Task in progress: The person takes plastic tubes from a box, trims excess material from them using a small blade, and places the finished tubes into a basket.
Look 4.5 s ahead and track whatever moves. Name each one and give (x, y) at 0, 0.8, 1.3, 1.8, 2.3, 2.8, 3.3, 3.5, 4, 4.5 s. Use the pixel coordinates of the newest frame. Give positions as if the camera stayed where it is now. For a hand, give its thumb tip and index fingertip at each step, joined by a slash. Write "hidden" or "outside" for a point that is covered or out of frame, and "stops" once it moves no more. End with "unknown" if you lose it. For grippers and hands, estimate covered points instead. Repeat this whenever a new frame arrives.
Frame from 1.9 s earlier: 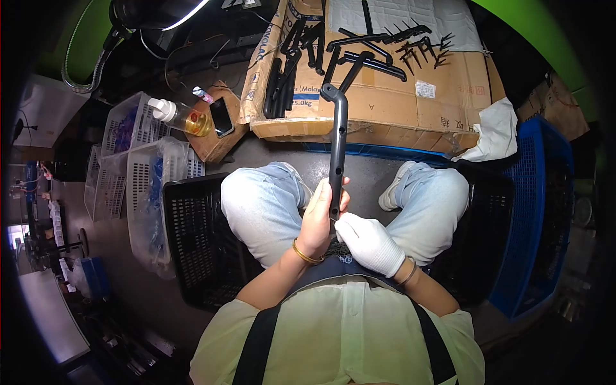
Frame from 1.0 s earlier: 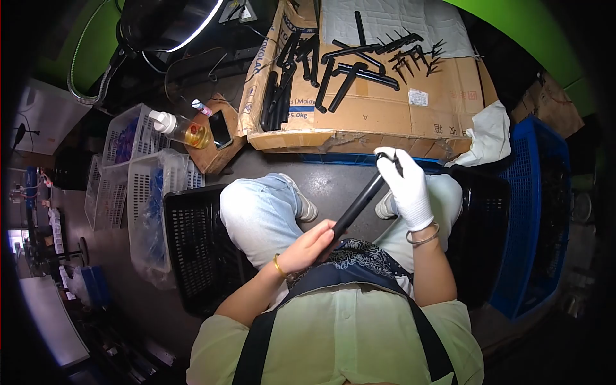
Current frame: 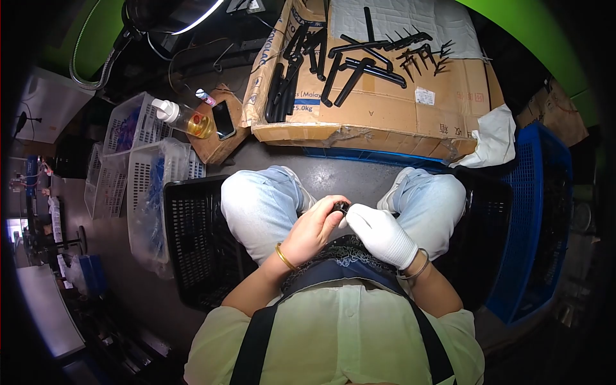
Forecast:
black bent plastic tube: (341, 208) (348, 198) (335, 198) (325, 192) (319, 197) (308, 214) (222, 197) (194, 227) hidden hidden
small trimming blade: (347, 209) hidden hidden hidden (337, 190) hidden hidden hidden (353, 188) (379, 137)
left hand: (342, 214)/(345, 205) (333, 195)/(344, 195) (324, 214)/(328, 210) (326, 234)/(322, 222) (302, 203)/(319, 208) (249, 159)/(275, 168) (210, 196)/(226, 187) (202, 228)/(201, 224) (218, 248)/(206, 246) (283, 95)/(283, 85)
right hand: (352, 223)/(349, 224) (338, 206)/(337, 194) (339, 232)/(337, 226) (346, 212)/(345, 219) (321, 196)/(324, 197) (336, 253)/(338, 239) (317, 230)/(313, 223) (331, 209)/(326, 210) (344, 191)/(345, 188) (380, 141)/(379, 142)

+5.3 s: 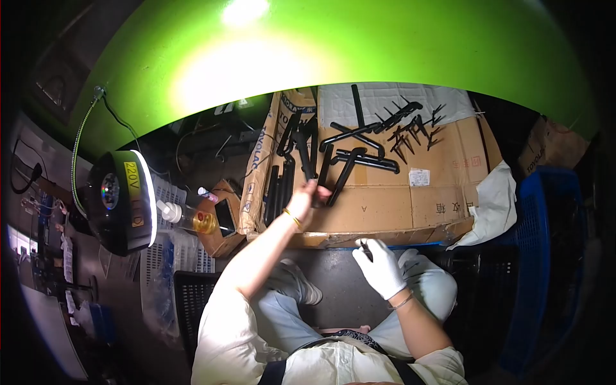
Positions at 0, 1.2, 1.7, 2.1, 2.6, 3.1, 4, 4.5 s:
black bent plastic tube: (358, 106) (358, 106) (358, 106) (362, 148) (346, 188) (309, 209) (307, 208) (302, 216)
small trimming blade: (367, 251) hidden (384, 118) (382, 157) (383, 208) (410, 188) (445, 159) hidden
black bent plastic tube: (398, 116) (415, 164) (405, 176) (397, 185) (386, 197) stops
black spiky plastic sprue: (416, 134) (430, 163) (450, 188) (450, 188) (450, 188) (445, 194) (428, 174) hidden
black spiky plastic sprue: (394, 109) (423, 145) (426, 156) (428, 165) (431, 178) stops
black bent plastic tube: (305, 159) (304, 145) (304, 145) (304, 145) hidden hidden hidden hidden
black bent plastic tube: (350, 133) (350, 133) (350, 133) (335, 144) (328, 194) stops
left hand: (313, 179)/(325, 188) (333, 231)/(338, 222) (321, 222)/(326, 213) (322, 218)/(326, 209) (329, 213)/(338, 216) (318, 206)/(320, 208) (313, 202)/(316, 205) (309, 208)/(312, 212)
right hand: (357, 252)/(362, 242) (428, 169)/(432, 166) (378, 118)/(380, 123) (377, 158)/(380, 162) (370, 207)/(366, 200) (447, 182)/(462, 184) (439, 167)/(439, 170) (563, 245)/(560, 245)

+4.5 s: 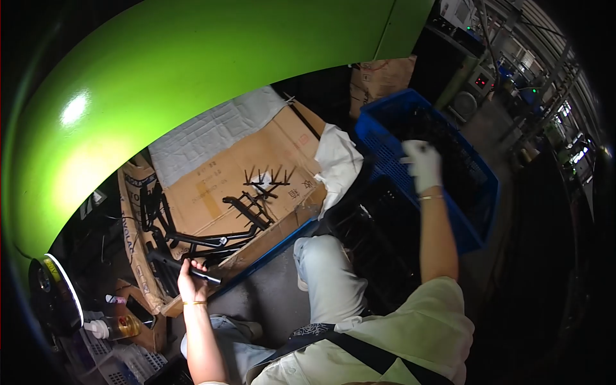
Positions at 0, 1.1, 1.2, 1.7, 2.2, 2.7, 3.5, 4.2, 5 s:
black bent plastic tube: (185, 269) (177, 261) (177, 261) (182, 262) (179, 281) (242, 285) (205, 320) (215, 318) (229, 321)
small trimming blade: hidden hidden hidden hidden hidden hidden (247, 321) (251, 345) (249, 350)
black spiky plastic sprue: (264, 190) (260, 191) (258, 195) (264, 163) hidden hidden hidden hidden hidden
left hand: (184, 258)/(189, 260) (178, 256)/(182, 257) (178, 257)/(182, 257) (184, 254)/(188, 256) (182, 274)/(187, 276) (249, 299)/(254, 290) (221, 335)/(230, 318) (224, 338)/(235, 322) (232, 339)/(249, 328)
right hand: (409, 141)/(407, 144) (258, 206)/(263, 187) (259, 207)/(264, 192) (272, 173)/(277, 157) (430, 142)/(438, 144) (356, 216)/(350, 222) (251, 325)/(253, 329) (257, 346)/(260, 349) (254, 350)/(257, 347)

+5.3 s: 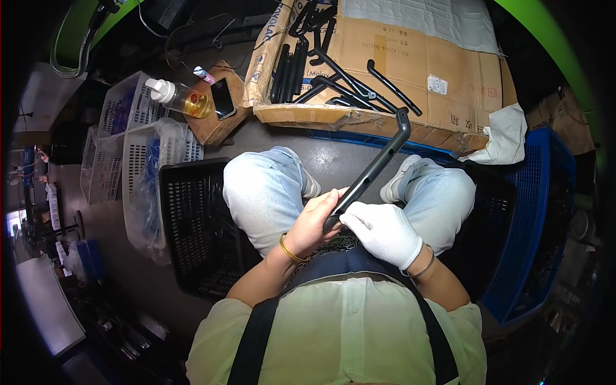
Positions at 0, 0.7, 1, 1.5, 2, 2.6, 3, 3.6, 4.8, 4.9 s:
black bent plastic tube: (371, 171) (371, 176) (364, 162) (362, 152) (363, 155) (363, 154) (359, 152) (366, 207) (347, 198) (347, 214)
small trimming blade: (339, 216) (341, 217) (357, 203) (379, 171) (355, 198) (355, 199) (353, 199) (423, 167) hidden hidden
left hand: (335, 190)/(357, 196) (336, 194)/(357, 202) (336, 187)/(358, 183) (350, 194)/(361, 188) (346, 193)/(352, 176) (347, 196)/(348, 177) (349, 200)/(342, 178) (346, 224)/(360, 230) (348, 206)/(350, 203) (348, 221)/(354, 218)
right hand: (346, 220)/(351, 220) (349, 221)/(353, 221) (338, 217)/(353, 200) (363, 170)/(357, 168) (359, 208)/(360, 210) (359, 210)/(364, 211) (354, 211)/(357, 212) (405, 164)/(404, 167) (363, 208)/(361, 207) (394, 183)/(389, 185)

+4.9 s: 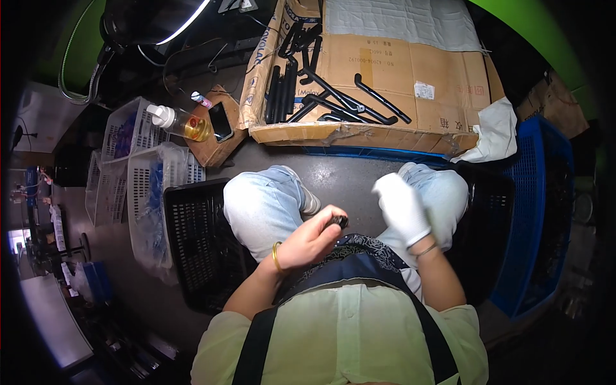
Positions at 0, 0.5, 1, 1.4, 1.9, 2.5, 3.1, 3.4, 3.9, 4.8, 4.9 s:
black bent plastic tube: (339, 221) (346, 196) (327, 221) (326, 210) (324, 204) (325, 204) (296, 228) (299, 228) (195, 245) hidden hidden
small trimming blade: hidden hidden hidden (324, 221) (324, 223) (347, 195) hidden hidden hidden (396, 142) (391, 142)
left hand: (340, 228)/(346, 225) (338, 187)/(337, 179) (331, 202)/(340, 204) (318, 224)/(326, 217) (320, 228)/(322, 220) (303, 221)/(316, 220) (244, 177)/(260, 194) (246, 175)/(266, 193) (201, 241)/(204, 240) (282, 97)/(286, 96) (315, 105)/(320, 100)
right hand: (382, 189)/(378, 191) (356, 177)/(345, 181) (340, 196)/(340, 198) (334, 239)/(332, 234) (332, 242)/(331, 236) (344, 210)/(341, 213) (327, 261)/(336, 250) (326, 262)/(340, 252) (332, 222)/(332, 224) (395, 151)/(390, 157) (388, 148)/(386, 155)

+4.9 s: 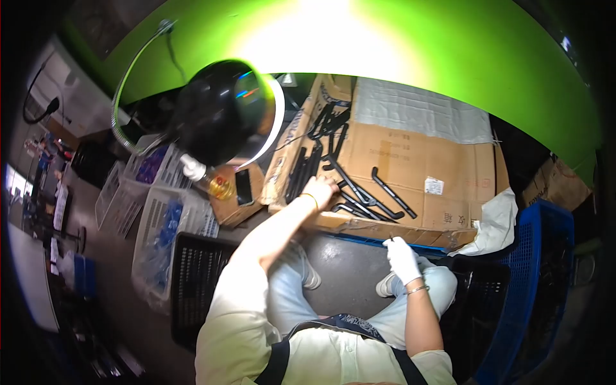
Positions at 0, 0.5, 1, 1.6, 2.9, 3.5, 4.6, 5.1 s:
black bent plastic tube: (350, 210) (376, 224) (334, 235) (331, 255) (331, 254) (338, 264) stops
small trimming blade: (392, 239) hidden hidden (332, 304) (320, 309) (347, 295) (327, 304) (326, 307)
left hand: (331, 194)/(336, 190) (352, 216)/(361, 207) (340, 260)/(348, 255) (315, 272)/(337, 278) (316, 279)/(335, 284) (324, 282)/(342, 282) (321, 290)/(332, 274) (321, 291)/(331, 274)
right hand: (388, 244)/(386, 249) (388, 241)/(400, 223) (341, 287)/(345, 283) (336, 314)/(335, 315) (322, 320)/(323, 318) (327, 300)/(345, 290) (330, 313)/(329, 316) (330, 318)/(328, 319)

